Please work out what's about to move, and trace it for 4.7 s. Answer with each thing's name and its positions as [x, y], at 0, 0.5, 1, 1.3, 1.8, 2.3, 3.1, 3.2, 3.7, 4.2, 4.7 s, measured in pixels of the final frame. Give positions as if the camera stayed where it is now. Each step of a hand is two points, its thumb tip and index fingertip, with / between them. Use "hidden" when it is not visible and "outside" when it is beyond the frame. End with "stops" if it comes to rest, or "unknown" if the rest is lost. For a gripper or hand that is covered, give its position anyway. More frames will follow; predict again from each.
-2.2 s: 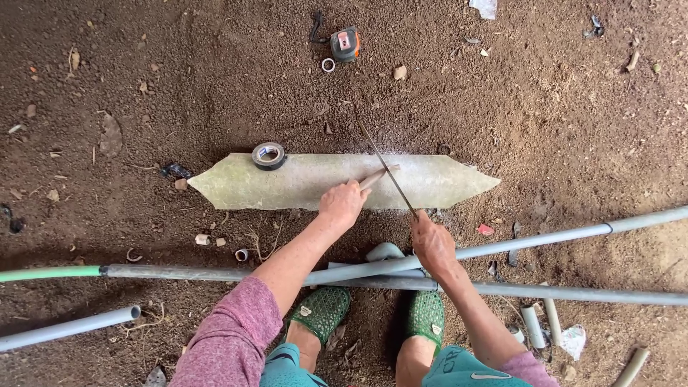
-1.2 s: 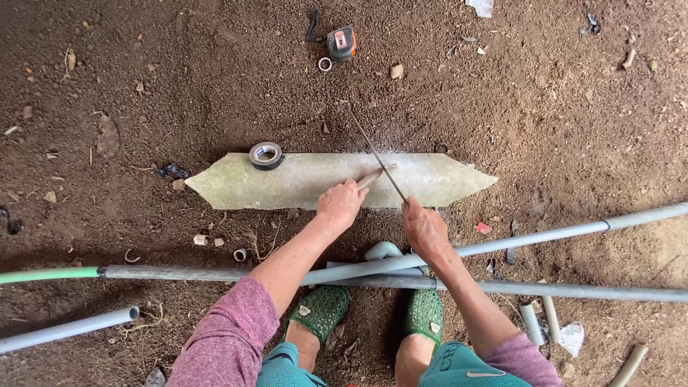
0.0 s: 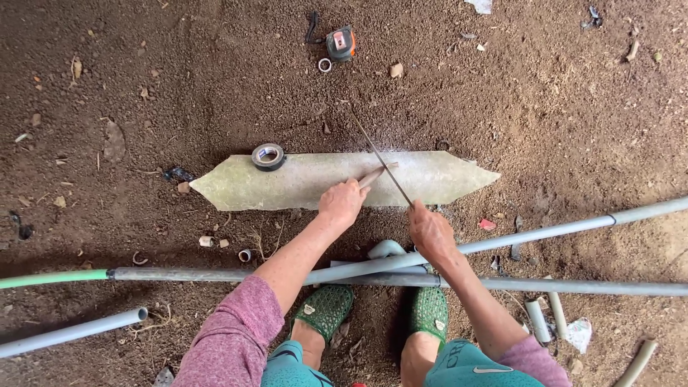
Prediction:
thin hacksaw blade: [383, 163] [376, 157] [378, 165] [373, 160] [379, 167] [375, 163] [379, 168] [373, 158] [370, 156] [373, 160] [378, 167]
left hand: [366, 191]/[355, 198] [362, 193]/[354, 201] [361, 197]/[351, 208] stops

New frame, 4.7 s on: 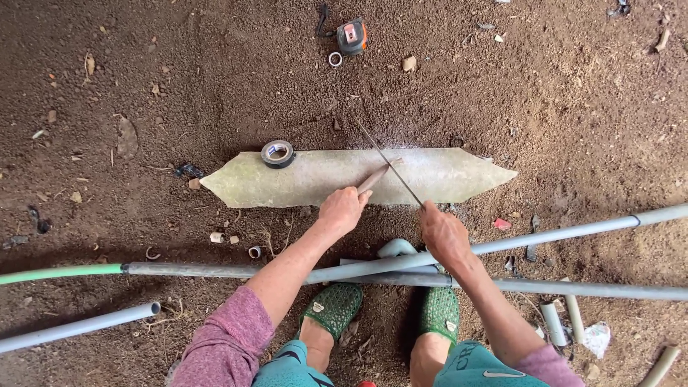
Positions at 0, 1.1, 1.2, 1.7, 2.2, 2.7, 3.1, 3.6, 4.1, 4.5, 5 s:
thin hacksaw blade: [389, 163] [381, 157] [377, 152] [378, 152] [379, 151] [377, 149] [379, 152] [381, 154] [380, 153] [386, 162] [387, 163]
right hand: [426, 211]/[423, 215] [417, 202]/[417, 209] [412, 197]/[412, 204] [414, 201]/[413, 206] [416, 200]/[415, 205] [413, 197]/[413, 205] [416, 200]/[414, 206] [418, 203]/[416, 206] [417, 204]/[416, 206] [421, 208]/[419, 213] [420, 208]/[419, 214]

